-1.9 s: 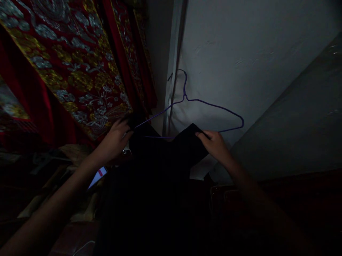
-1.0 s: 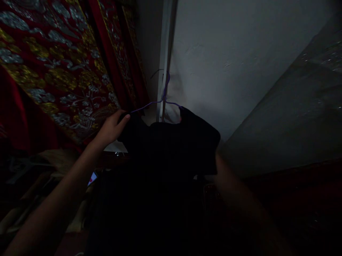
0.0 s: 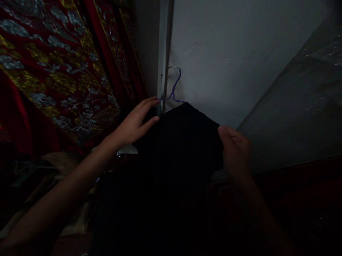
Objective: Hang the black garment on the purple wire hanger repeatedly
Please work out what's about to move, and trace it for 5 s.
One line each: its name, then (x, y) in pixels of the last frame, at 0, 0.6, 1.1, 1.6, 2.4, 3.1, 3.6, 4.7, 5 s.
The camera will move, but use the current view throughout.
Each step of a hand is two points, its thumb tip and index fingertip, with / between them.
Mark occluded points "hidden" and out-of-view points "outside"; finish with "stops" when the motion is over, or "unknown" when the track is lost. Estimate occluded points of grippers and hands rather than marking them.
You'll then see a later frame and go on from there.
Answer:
black garment: (163, 171) (138, 186) (142, 179) (156, 170) (156, 161) (157, 163) (158, 163) (162, 169) (164, 175)
purple wire hanger: (173, 107) (134, 144) (140, 133) (157, 115) stops
left hand: (159, 117)/(163, 104) (140, 147)/(149, 145) (119, 119)/(121, 115) (157, 160)/(162, 149) (160, 177)/(162, 174) (161, 177)/(158, 174) (165, 170)/(162, 179) (161, 125)/(161, 130) (168, 155)/(170, 157)
right hand: (217, 125)/(216, 139) (175, 169)/(168, 171) (192, 114)/(191, 119) (210, 124)/(206, 125) (161, 180)/(161, 175) (165, 179)/(164, 179) (166, 177)/(166, 178) (166, 121)/(168, 127) (200, 97)/(196, 106)

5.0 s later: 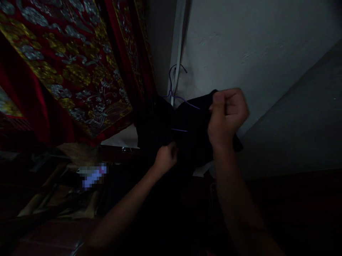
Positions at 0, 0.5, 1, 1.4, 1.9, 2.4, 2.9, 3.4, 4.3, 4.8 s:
black garment: (174, 171) (180, 173) (154, 186) (162, 198) (175, 198) (166, 189) (155, 184) (157, 180) (164, 168) (162, 168)
purple wire hanger: (173, 110) (173, 110) (173, 110) (173, 110) (173, 110) (173, 110) (173, 110) (175, 111) (171, 104) (170, 101)
left hand: (176, 151)/(178, 153) (158, 111)/(154, 106) (134, 137)/(136, 136) (173, 162)/(175, 151) (173, 187)/(167, 185) (165, 181)/(153, 180) (137, 150)/(138, 150) (132, 117)/(139, 114) (138, 106)/(139, 105) (144, 101)/(147, 96)
right hand: (220, 91)/(213, 101) (260, 143)/(257, 148) (180, 161)/(180, 158) (173, 139)/(165, 146) (191, 152)/(186, 153) (187, 117)/(184, 116) (192, 123)/(199, 132) (189, 128)/(197, 137) (216, 112)/(213, 117) unknown

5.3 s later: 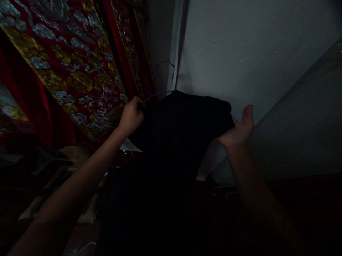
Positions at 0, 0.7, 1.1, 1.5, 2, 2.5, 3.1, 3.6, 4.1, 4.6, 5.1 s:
black garment: (168, 164) (139, 190) (153, 170) (163, 157) (162, 167) (155, 166) (156, 166) (162, 166) (163, 168) (168, 174) (169, 175)
purple wire hanger: (165, 100) (141, 144) (183, 122) (186, 103) (175, 118) (173, 113) stops
left hand: (138, 112)/(144, 105) (160, 146)/(146, 155) (126, 131)/(137, 133) (150, 149)/(147, 143) (148, 163)/(145, 160) (147, 173)/(146, 171) (144, 175)/(132, 170) (163, 185)/(167, 189) (157, 186)/(160, 185) (165, 146)/(167, 134) (178, 129)/(177, 131)
right hand: (247, 106)/(212, 107) (160, 150)/(162, 124) (200, 136)/(214, 120) (199, 127)/(216, 107) (201, 140)/(200, 114) (184, 153)/(182, 149) (163, 183)/(163, 188) (167, 181)/(167, 191) (180, 131)/(180, 138) (176, 125)/(176, 134) (181, 129)/(180, 138)

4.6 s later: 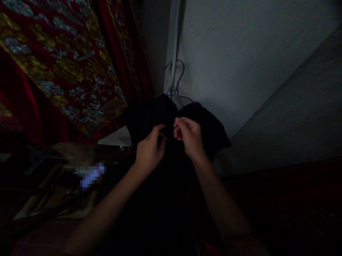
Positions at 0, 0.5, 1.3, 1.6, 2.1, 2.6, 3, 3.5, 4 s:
black garment: (168, 167) (169, 168) (159, 182) (164, 195) (164, 181) (159, 181) (157, 178) (170, 168) (166, 163)
purple wire hanger: (176, 104) (176, 104) (176, 104) (176, 104) (176, 104) (176, 104) (185, 110) (176, 106) (173, 103)
left hand: (164, 140)/(166, 127) (177, 122)/(176, 124) (144, 140)/(141, 142) (174, 148)/(175, 150) (155, 162)/(156, 163) (136, 159)/(132, 165) (149, 116)/(156, 110) (149, 102)/(147, 103) (139, 108)/(136, 107)
right hand: (175, 117)/(175, 127) (180, 121)/(179, 130) (180, 159)/(182, 170) (167, 161)/(166, 150) (190, 118)/(187, 120) (194, 123)/(197, 130) (190, 133)/(188, 137) unknown

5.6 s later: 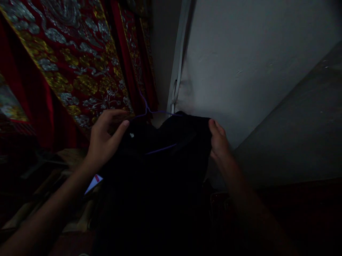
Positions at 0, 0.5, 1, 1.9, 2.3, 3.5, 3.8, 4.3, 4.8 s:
black garment: (155, 181) (168, 173) (169, 172) (169, 166) (172, 169) (171, 175) (171, 175) (171, 176) (177, 180)
purple wire hanger: (152, 128) hidden hidden (174, 119) stops
left hand: (128, 123)/(128, 117) (163, 167)/(168, 158) (164, 165)/(165, 163) (172, 182)/(174, 177) (175, 143)/(161, 143) (173, 135)/(166, 123) (171, 136)/(164, 127) (170, 144)/(167, 132) (166, 136)/(167, 131)

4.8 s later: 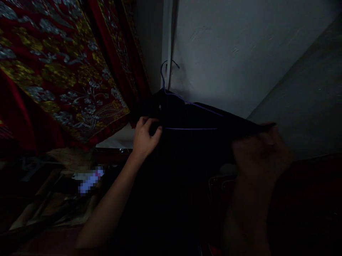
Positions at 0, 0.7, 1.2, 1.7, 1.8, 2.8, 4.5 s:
black garment: (174, 171) (149, 184) (165, 178) (177, 209) (176, 205) (160, 188) (161, 175)
left hand: (161, 128)/(161, 122) (120, 136)/(117, 127) (178, 197)/(188, 185) (173, 180)/(179, 183) (168, 176)/(162, 183) (146, 163)/(147, 162) (127, 108)/(134, 106)
right hand: (270, 127)/(273, 127) (182, 155)/(180, 153) (180, 146)/(170, 154) unknown

